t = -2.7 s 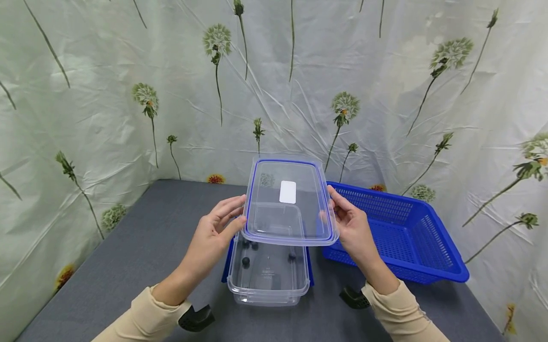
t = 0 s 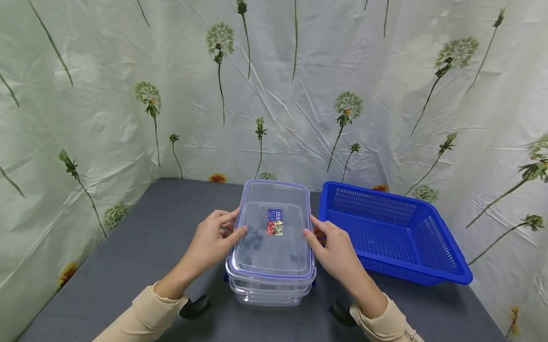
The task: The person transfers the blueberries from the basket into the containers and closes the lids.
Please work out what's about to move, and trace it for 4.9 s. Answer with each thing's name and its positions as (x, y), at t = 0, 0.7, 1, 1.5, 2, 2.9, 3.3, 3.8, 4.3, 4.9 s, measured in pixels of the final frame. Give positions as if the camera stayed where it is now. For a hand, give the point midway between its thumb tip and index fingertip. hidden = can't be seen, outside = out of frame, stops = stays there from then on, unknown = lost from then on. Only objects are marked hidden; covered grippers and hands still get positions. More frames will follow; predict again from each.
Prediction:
clear plastic lid with blue seal: (273, 229) (269, 242) (266, 240) stops
left hand: (240, 219) (237, 235) (234, 233) (233, 234) (233, 237) (233, 238) (233, 241) (226, 240) (229, 249) (230, 244)
right hand: (305, 226) (298, 243) (293, 241) (292, 241) (292, 244) (291, 242) (290, 244) (299, 249) stops

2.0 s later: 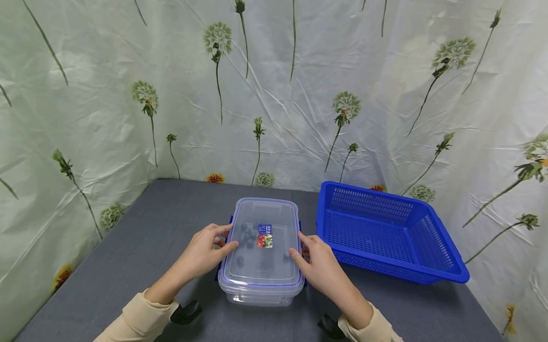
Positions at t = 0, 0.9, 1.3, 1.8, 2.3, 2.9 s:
left hand: (232, 237) (231, 238) (231, 241) (224, 241) (227, 250) (229, 245)
right hand: (290, 244) (289, 243) (289, 244) (298, 249) stops

